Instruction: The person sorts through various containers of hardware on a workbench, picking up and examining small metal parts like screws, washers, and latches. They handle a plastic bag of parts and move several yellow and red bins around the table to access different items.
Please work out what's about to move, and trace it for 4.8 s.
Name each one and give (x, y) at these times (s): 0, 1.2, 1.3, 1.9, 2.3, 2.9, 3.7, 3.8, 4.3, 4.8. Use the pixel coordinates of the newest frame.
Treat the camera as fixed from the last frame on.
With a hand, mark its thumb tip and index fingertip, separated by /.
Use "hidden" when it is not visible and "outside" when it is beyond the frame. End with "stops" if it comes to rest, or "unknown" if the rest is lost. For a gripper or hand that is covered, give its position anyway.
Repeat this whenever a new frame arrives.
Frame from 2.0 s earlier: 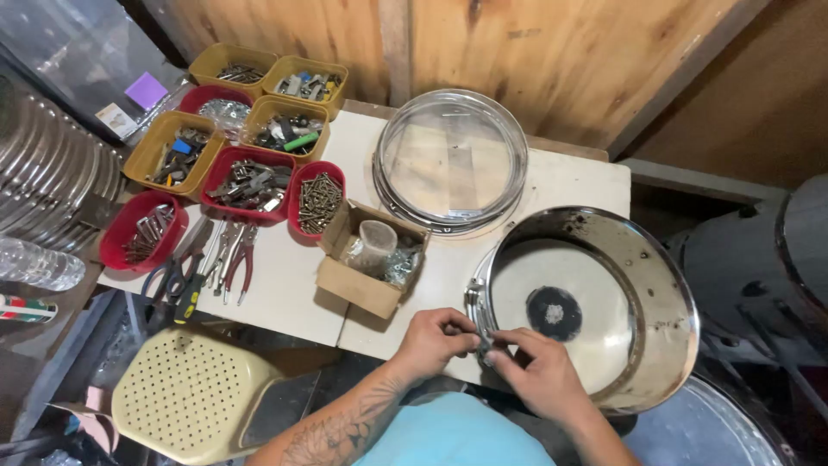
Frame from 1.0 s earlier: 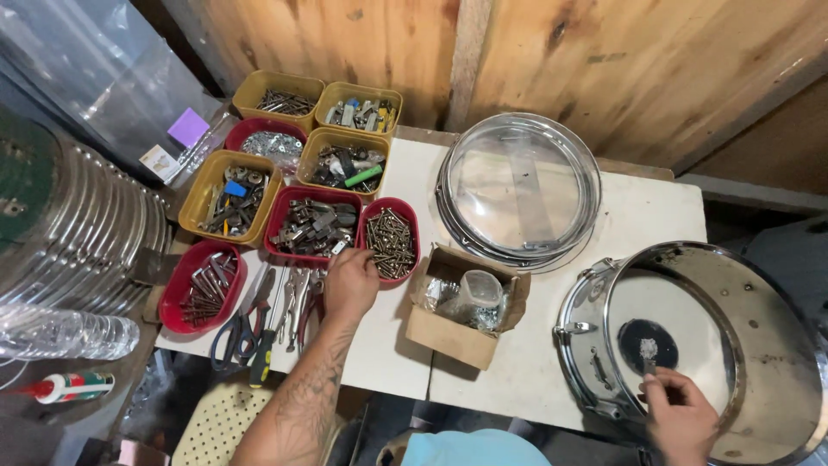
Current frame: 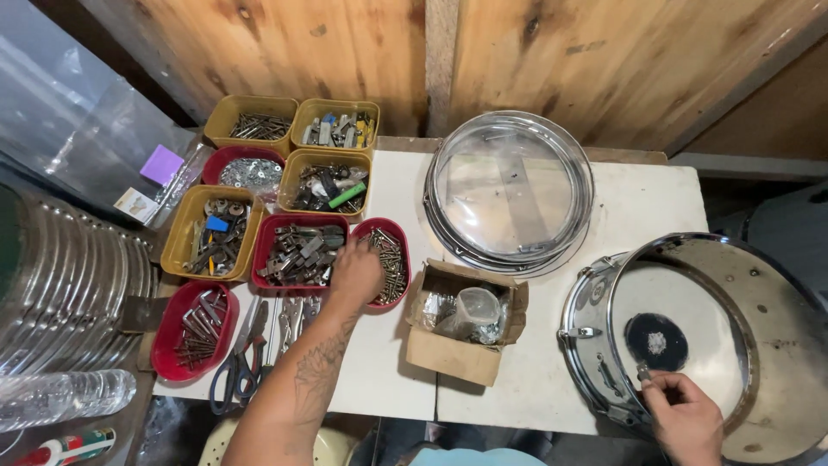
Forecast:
small flat metal bracket: (643, 374) (644, 375) (644, 375) (643, 370) (641, 372) (645, 370) (604, 408) (605, 409) (592, 408) (666, 394)
metal screw: hidden hidden hidden hidden hidden (427, 291) (570, 400) (568, 398) (574, 392) (575, 364)
left hand: (367, 268)/(373, 258) (366, 262)/(391, 250) (373, 259)/(392, 247) (381, 244)/(380, 249) (387, 253)/(382, 253) (428, 298)/(429, 289) (595, 409)/(590, 404) (593, 406)/(587, 403) (579, 397)/(579, 391) (584, 374)/(586, 364)
right hand: (649, 383)/(649, 389) (648, 385)/(648, 388) (648, 384)/(649, 389) (648, 381)/(648, 387) (647, 383)/(647, 386) (650, 376)/(651, 373) (611, 426)/(611, 423) (612, 427)/(611, 426) (598, 423)/(600, 409) (663, 394)/(666, 390)

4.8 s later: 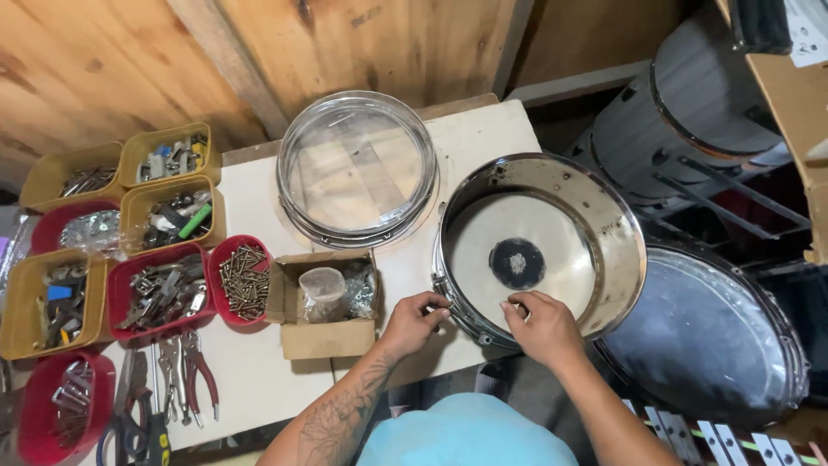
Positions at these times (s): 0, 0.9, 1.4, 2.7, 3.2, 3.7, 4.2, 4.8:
small flat metal bracket: (510, 306) (507, 310) (503, 315) (503, 315) (504, 316) (506, 315) (470, 340) (457, 352)
metal screw: (440, 307) (441, 309) (444, 313) (447, 312) (446, 309) (438, 318) (452, 338) (443, 353)
left hand: (449, 313)/(450, 304) (450, 313)/(445, 303) (452, 310)/(450, 307) (456, 311)/(450, 304) (452, 309)/(451, 304) (433, 318)/(438, 308) (457, 342)/(454, 335) (453, 356)/(450, 347)
right hand: (507, 307)/(510, 302) (502, 312)/(505, 307) (500, 316)/(501, 313) (501, 317)/(502, 315) (500, 317)/(503, 316) (501, 316)/(505, 313) (470, 350)/(466, 335) (461, 358)/(458, 352)

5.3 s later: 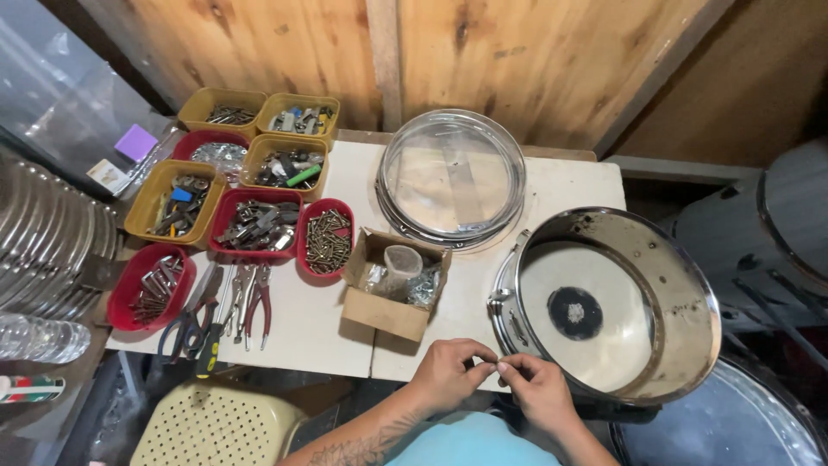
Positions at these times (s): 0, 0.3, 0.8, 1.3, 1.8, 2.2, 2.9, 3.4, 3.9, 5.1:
small flat metal bracket: (499, 364) (484, 362) (514, 319) (568, 315) stops
metal screw: (489, 362) (470, 358) (416, 317) (302, 243) hidden hidden hidden hidden hidden hidden
left hand: (492, 364)/(496, 363) (471, 361)/(473, 359) (421, 319)/(422, 314) (306, 244)/(303, 246) (325, 229)/(331, 221) (329, 238)/(348, 215) (335, 243)/(334, 224) (328, 256)/(326, 250) (328, 262)/(330, 248) (329, 263)/(330, 245)
right hand: (500, 366)/(498, 374) (484, 361)/(487, 376) (516, 333)/(518, 328) (570, 323)/(573, 324) (569, 322)/(570, 324) (568, 322)/(568, 326) (567, 324)/(571, 328) (564, 322)/(567, 328) (565, 325)/(568, 329) (568, 317)/(571, 322)

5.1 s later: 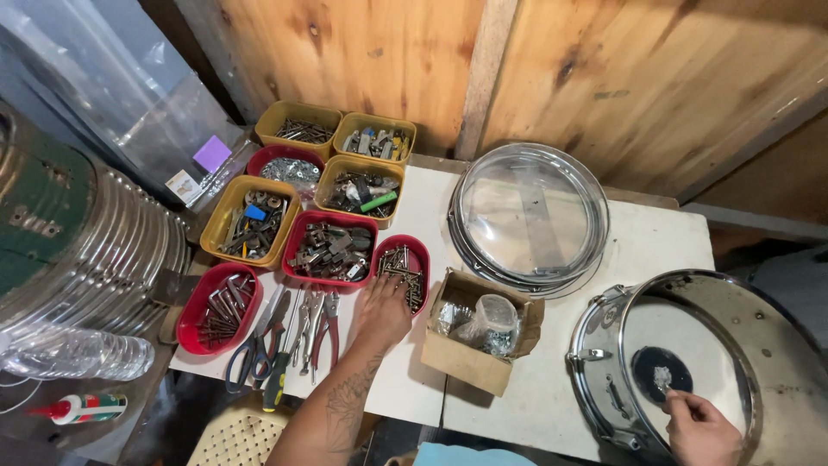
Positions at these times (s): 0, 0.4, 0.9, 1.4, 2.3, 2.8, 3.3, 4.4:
right hand: (673, 392)/(672, 395) (664, 391)/(665, 400) (656, 389)/(657, 399) (656, 388)/(656, 397) (657, 389)/(655, 400) (656, 390)/(655, 399) (653, 387)/(655, 391) (655, 387)/(656, 391)

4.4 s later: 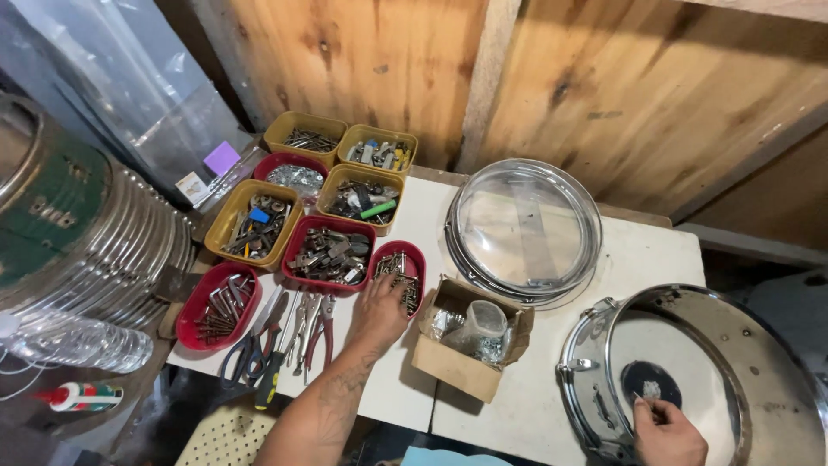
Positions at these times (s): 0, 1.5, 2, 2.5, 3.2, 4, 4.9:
small flat metal bracket: (638, 396) (631, 393) (525, 419) (531, 395) stops
red oval bin of brass screws: (396, 281) (396, 281) (396, 281) (396, 281) (396, 281) (367, 335) (375, 336)
clear plastic bag of small parts: (479, 326) (443, 305) (450, 305) (450, 305) (445, 306) (465, 311) (462, 339)
left hand: (400, 309)/(408, 282) (440, 318)/(429, 295) (418, 356)/(409, 343) (392, 403)/(383, 393) (369, 349)/(368, 312) (347, 385)/(349, 383) (450, 345)/(457, 340)
right hand: (640, 401)/(643, 405) (636, 402)/(635, 398) (524, 425)/(523, 414) (533, 412)/(534, 407) (433, 340)/(436, 309) (474, 328)/(472, 309) (494, 362)/(528, 307)

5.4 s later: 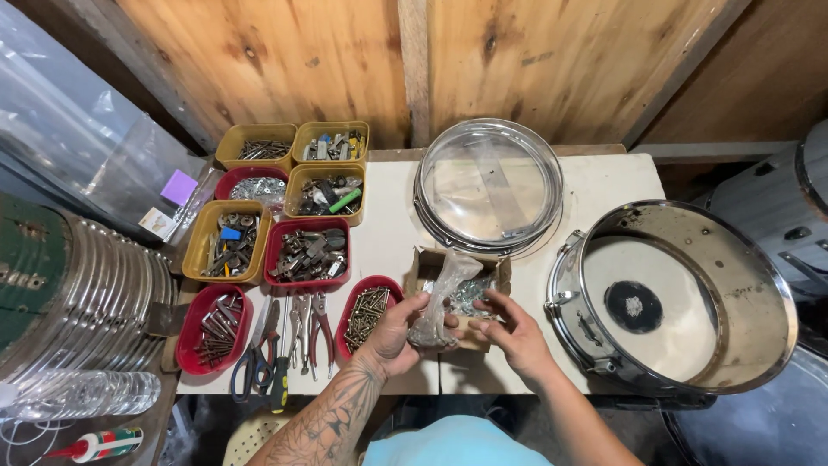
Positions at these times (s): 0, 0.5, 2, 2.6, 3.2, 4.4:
clear plastic bag of small parts: (439, 307) (439, 304) (491, 376) (497, 375) (535, 365) (517, 360)
left hand: (427, 292)/(448, 306) (442, 310)/(455, 303) (493, 366)/(488, 374) (505, 382)/(485, 390) (499, 374)/(510, 347) (493, 350)/(492, 341)
right hand: (482, 327)/(487, 289) (464, 346)/(456, 322) (500, 389)/(495, 378) (496, 380)/(491, 378) (552, 361)/(532, 350) (512, 374)/(515, 348)

